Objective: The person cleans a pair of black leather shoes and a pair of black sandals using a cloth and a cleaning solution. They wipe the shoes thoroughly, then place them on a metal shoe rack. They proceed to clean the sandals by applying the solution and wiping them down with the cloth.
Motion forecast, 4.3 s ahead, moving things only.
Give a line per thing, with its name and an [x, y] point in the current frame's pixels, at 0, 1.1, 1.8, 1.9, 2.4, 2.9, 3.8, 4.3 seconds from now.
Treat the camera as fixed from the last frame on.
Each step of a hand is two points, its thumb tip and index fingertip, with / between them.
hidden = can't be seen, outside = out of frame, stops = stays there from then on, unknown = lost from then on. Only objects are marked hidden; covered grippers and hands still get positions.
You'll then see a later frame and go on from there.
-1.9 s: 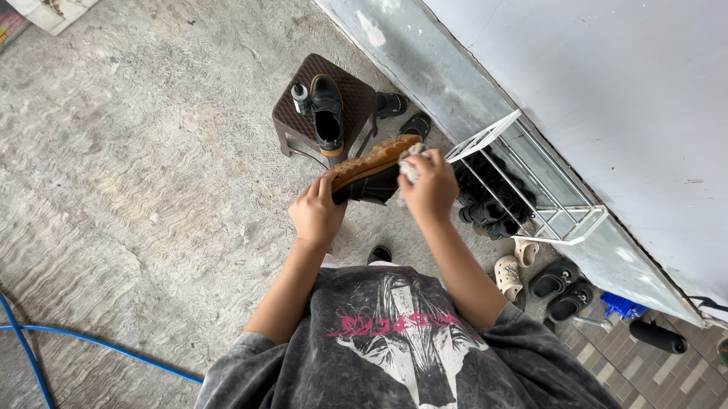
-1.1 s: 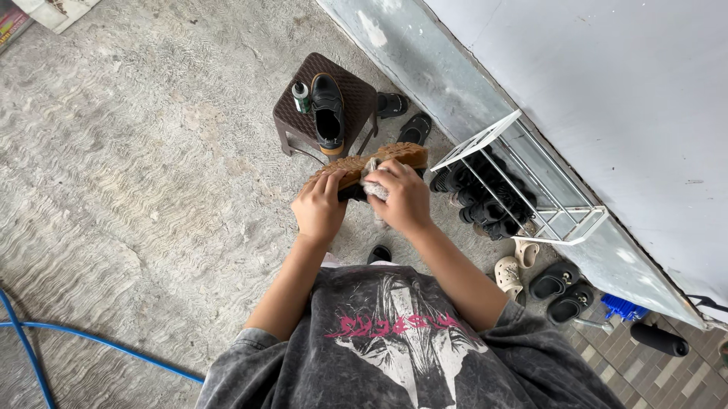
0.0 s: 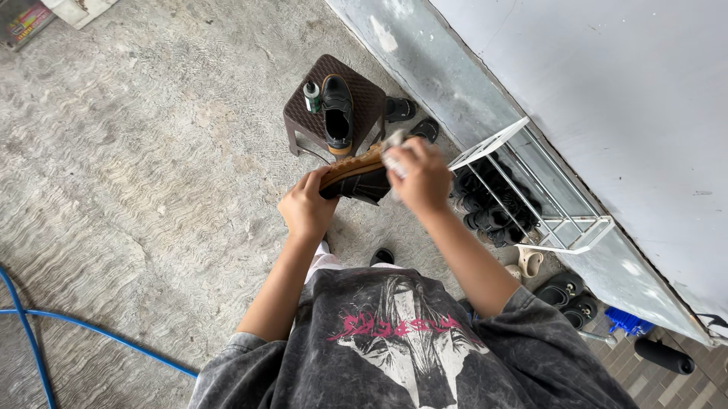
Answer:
black leather shoe with tan sole: [364, 177] [370, 183] [363, 171] [361, 173] [366, 175] [361, 181] [378, 163] [371, 160]
off-white cloth: [397, 155] [422, 166] [405, 176] [402, 182] [396, 185] [390, 182] [448, 142] [419, 149]
left hand: [337, 190]/[327, 168] [341, 203]/[350, 189] [337, 195]/[340, 175] [335, 194]/[339, 176] [347, 197]/[338, 177] [343, 202]/[334, 184] [345, 209]/[338, 169] [346, 201]/[330, 161]
right hand: [389, 168]/[394, 156] [420, 158]/[425, 149] [402, 171]/[408, 165] [399, 171]/[407, 165] [394, 185]/[401, 183] [383, 182]/[390, 182] [449, 125]/[464, 115] [410, 144]/[431, 133]

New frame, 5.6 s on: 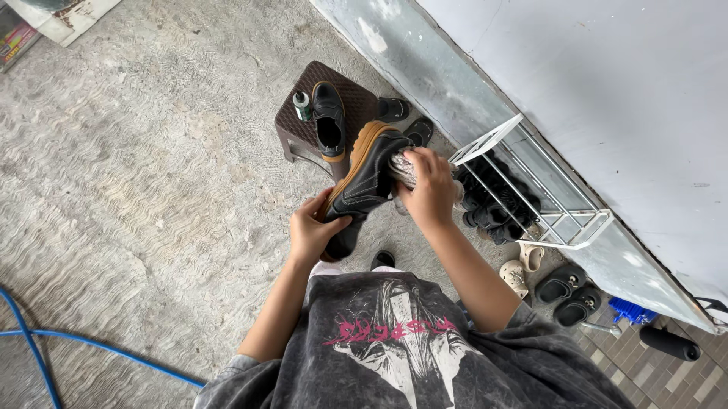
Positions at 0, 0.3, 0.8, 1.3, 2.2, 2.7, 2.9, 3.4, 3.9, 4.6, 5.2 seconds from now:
black leather shoe with tan sole: [364, 182] [366, 167] [385, 175] [371, 187] [359, 196] [345, 184] [369, 205] [331, 165] [322, 167] [352, 168] [368, 207]
off-white cloth: [405, 170] [397, 197] [419, 186] [413, 185] [394, 200] [382, 210] [417, 171] [373, 214] [379, 209] [408, 193] [438, 160]
left hand: [348, 220]/[331, 188] [346, 208]/[328, 176] [367, 221]/[346, 187] [351, 214]/[345, 184] [346, 212]/[338, 191] [331, 200]/[334, 187] [347, 225]/[352, 207] [323, 194]/[306, 169] [327, 207]/[302, 187] [357, 206]/[344, 178] [365, 204]/[341, 182]
right hand: [397, 180]/[411, 156] [388, 197]/[387, 177] [428, 166]/[441, 164] [416, 169]/[416, 147] [385, 193]/[389, 182] [382, 207]/[384, 198] [419, 149]/[421, 142] [362, 215]/[374, 189] [355, 215]/[381, 169] [389, 199]/[405, 173] [412, 161]/[450, 141]

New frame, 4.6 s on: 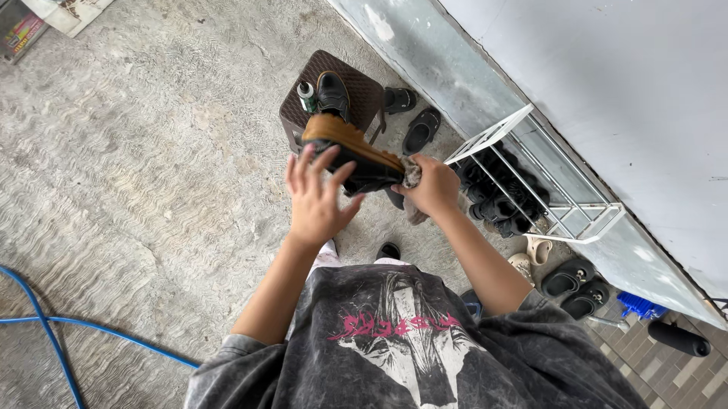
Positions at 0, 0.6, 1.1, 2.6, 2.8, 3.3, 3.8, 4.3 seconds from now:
black leather shoe with tan sole: [355, 157] [372, 196] [374, 193] [366, 179] [372, 185] [341, 145] [330, 160] [347, 163]
off-white cloth: [412, 182] [443, 148] [399, 150] [387, 211] [432, 156] [400, 193] [373, 182] [396, 180]
left hand: [360, 195]/[346, 167] [369, 194]/[344, 171] [372, 191]/[351, 166] [352, 181]/[331, 159] [358, 183]/[338, 159] [324, 152]/[327, 143] [311, 165]/[321, 163] [329, 163]/[326, 166]
right hand: [392, 188]/[409, 162] [416, 150]/[455, 128] [393, 156]/[398, 151] [384, 205]/[389, 206] [436, 141]/[436, 131] [398, 179]/[391, 161] [370, 184]/[358, 165] [388, 171]/[376, 156]

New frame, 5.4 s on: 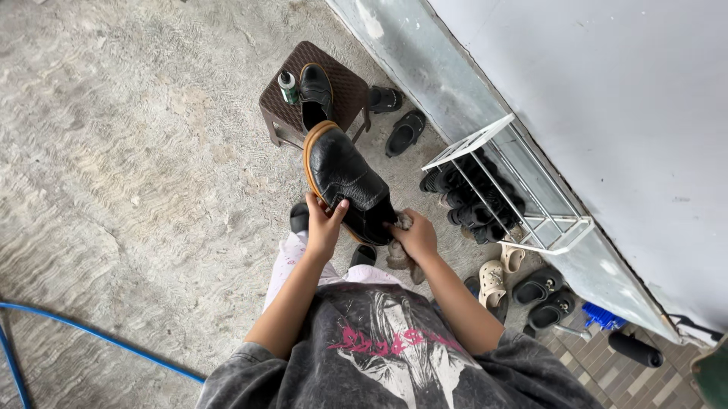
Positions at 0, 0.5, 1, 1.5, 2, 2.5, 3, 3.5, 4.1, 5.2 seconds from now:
black leather shoe with tan sole: [350, 184] [292, 183] [292, 169] [286, 175] [297, 187] [409, 186] [493, 202] [494, 206] [491, 190] [438, 193]
black leather shoe with tan sole: [315, 98] [315, 98] [315, 98] [319, 114] [349, 122] [462, 182] [543, 210] [548, 213] [529, 206] [453, 205]
off-white cloth: [400, 244] [378, 189] [351, 115] [382, 86] stops
left hand: [345, 201]/[328, 194] [285, 186]/[268, 177] [278, 159]/[262, 152] [271, 161]/[261, 161] [287, 165]/[281, 162] [418, 180]/[402, 163] [500, 207]/[495, 187] [503, 204]/[500, 192] [505, 208]/[504, 185] [460, 390]/[465, 381]
right hand: [386, 227]/[397, 220] [381, 167]/[385, 158] [344, 123]/[344, 102] [328, 167]/[336, 161] [371, 179]/[368, 166] [447, 233]/[450, 222] [518, 243]/[522, 241] [530, 233]/[535, 237] [508, 225]/[529, 229] outside

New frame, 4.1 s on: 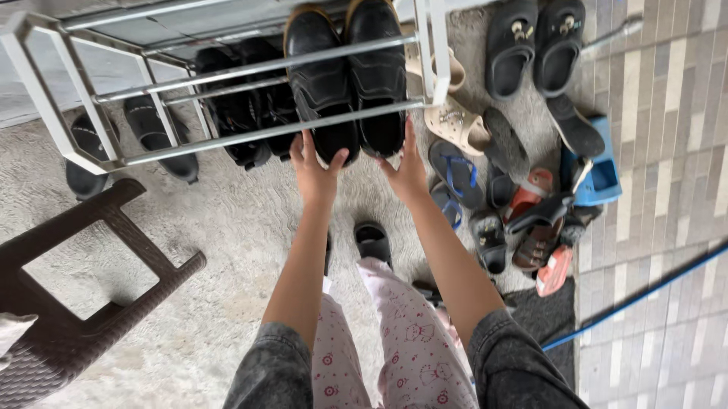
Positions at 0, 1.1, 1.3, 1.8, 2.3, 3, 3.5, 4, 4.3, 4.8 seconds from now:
black leather shoe with tan sole: [321, 86] [305, 282] stops
black leather shoe with tan sole: [377, 77] [353, 274] stops
black strapped sandal: [430, 293] [430, 293] [560, 337] [559, 324] [546, 326] [563, 318] [487, 301] [455, 287] [399, 335] [306, 372]
black strapped sandal: hidden [519, 370] [519, 370] [563, 350] [580, 358] [577, 345] [526, 320] [518, 313] [449, 373] outside
left hand: [347, 152]/[303, 126] [504, 344]/[506, 324] [523, 343]/[530, 322] [532, 343]/[537, 336] [519, 345]/[523, 340] [536, 336]/[529, 310] [477, 321]/[470, 285] [445, 323]/[443, 304] [400, 378]/[387, 346] outside/[302, 393]
right hand: [379, 162]/[413, 120] [517, 344]/[531, 335] [518, 359]/[540, 362] [552, 344]/[567, 350] [557, 358]/[580, 353] [563, 328]/[580, 310] [484, 334]/[499, 335] [512, 331]/[523, 315] [447, 369]/[460, 349] outside/[372, 370]

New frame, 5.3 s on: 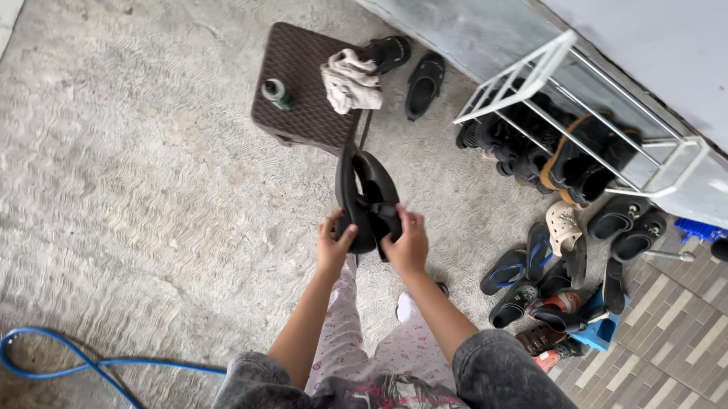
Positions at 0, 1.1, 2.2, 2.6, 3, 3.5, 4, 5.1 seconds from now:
small spray bottle: [276, 93] [276, 93] [346, 229] [364, 226] [351, 235] [308, 257] [301, 261] [309, 270]
black strapped sandal: [354, 202] [264, 161] [333, 150] [347, 146] [277, 159] [275, 153] [247, 151] [255, 173]
black strapped sandal: [381, 204] [284, 90] [263, 118] [263, 118] [263, 118] [263, 118] [263, 118] hidden
left hand: [355, 226]/[343, 211] [254, 198]/[259, 182] [301, 201]/[310, 172] [336, 223]/[311, 175] [297, 236]/[271, 198] [293, 235]/[268, 196] [263, 223]/[268, 191] [273, 242]/[237, 206]
right hand: [386, 235]/[399, 205] [325, 132]/[328, 102] [353, 185]/[359, 154] [369, 179]/[383, 145] [359, 185]/[387, 140] [311, 167]/[298, 117] [308, 174]/[301, 135] [309, 186]/[303, 161]

